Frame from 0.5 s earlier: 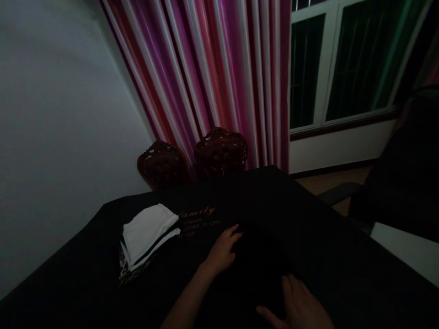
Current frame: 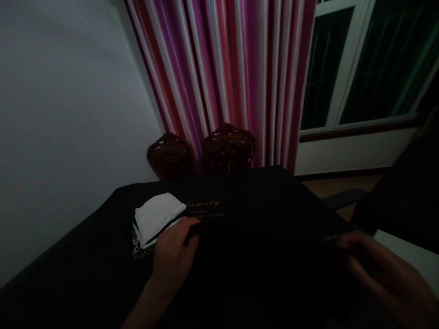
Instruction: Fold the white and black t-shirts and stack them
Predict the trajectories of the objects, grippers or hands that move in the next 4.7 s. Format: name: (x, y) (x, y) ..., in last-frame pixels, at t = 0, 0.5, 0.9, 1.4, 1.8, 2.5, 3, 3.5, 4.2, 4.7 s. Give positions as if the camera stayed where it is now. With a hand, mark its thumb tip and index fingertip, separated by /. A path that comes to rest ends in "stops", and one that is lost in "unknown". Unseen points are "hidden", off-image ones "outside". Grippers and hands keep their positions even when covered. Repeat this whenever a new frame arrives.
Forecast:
black WE11DONE t-shirt: (264, 279) (248, 253) (241, 246) (249, 251) (250, 255) (243, 245) (217, 257) (219, 249) (236, 245) (231, 248)
left hand: (193, 230)/(198, 226) (194, 180)/(183, 183) (187, 219)/(190, 212) (206, 221)/(207, 213) (328, 302)/(315, 294) (264, 276)/(265, 280) (203, 286)/(201, 309) (194, 225)/(186, 224) (227, 219)/(227, 216) (238, 247)/(241, 230)

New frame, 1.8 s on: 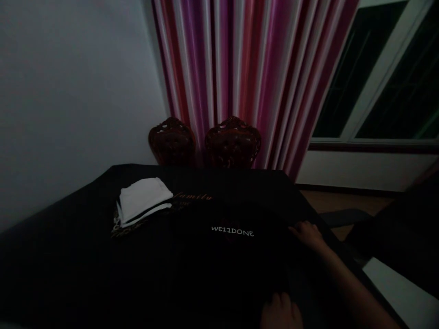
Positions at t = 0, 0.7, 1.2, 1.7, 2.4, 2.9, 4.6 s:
black WE11DONE t-shirt: (232, 258) (224, 250) (193, 255) (199, 245) (219, 245) (212, 248) (212, 270)
left hand: (302, 325)/(291, 312) (240, 289)/(239, 292) (175, 283)/(169, 305) (181, 217)/(173, 215) (215, 217)/(215, 214) (220, 249)/(227, 232) (183, 268)/(185, 273)
right hand: (290, 228)/(296, 232) (244, 181)/(246, 179) (182, 206)/(183, 206) (183, 252)/(193, 227) (179, 297)/(185, 261) (206, 253)/(199, 243) (244, 280)/(240, 278)

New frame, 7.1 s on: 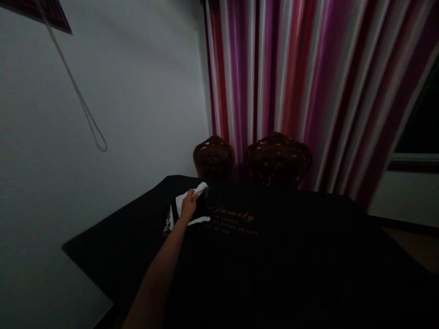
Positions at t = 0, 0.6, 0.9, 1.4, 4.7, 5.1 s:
white t-shirt: (191, 196) (260, 285) (251, 287) (251, 285) hidden (246, 279)
left hand: (200, 197)/(199, 197) (258, 302)/(259, 310) (294, 303)/(285, 294) (278, 286)/(276, 291) unknown

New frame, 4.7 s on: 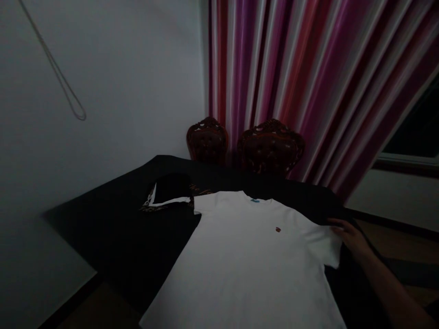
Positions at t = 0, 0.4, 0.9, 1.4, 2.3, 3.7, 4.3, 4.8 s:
white t-shirt: hidden (228, 256) (222, 249) (219, 247) (219, 231) (212, 276) (216, 270) (219, 262)

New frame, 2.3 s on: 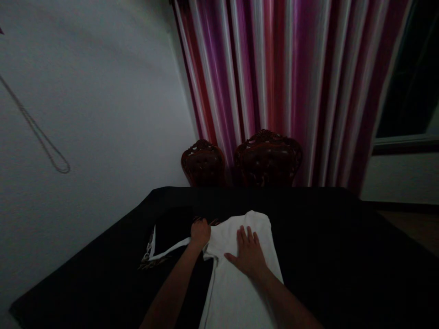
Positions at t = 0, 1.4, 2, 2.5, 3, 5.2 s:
white t-shirt: (240, 274) outside outside outside (253, 292) hidden
left hand: (211, 228)/(206, 225) (211, 291)/(227, 273) unknown
right hand: (226, 254)/(239, 231) (258, 273)/(255, 250) unknown

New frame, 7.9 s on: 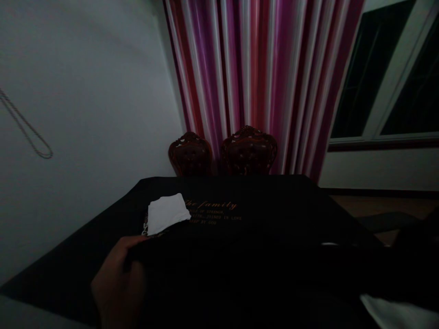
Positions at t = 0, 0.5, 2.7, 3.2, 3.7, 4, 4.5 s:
black Chanel logo t-shirt: (254, 283) (266, 239) (239, 240) (234, 238) (232, 235) (225, 235) (228, 236)
left hand: (141, 255)/(153, 240) (198, 163)/(195, 161) unknown

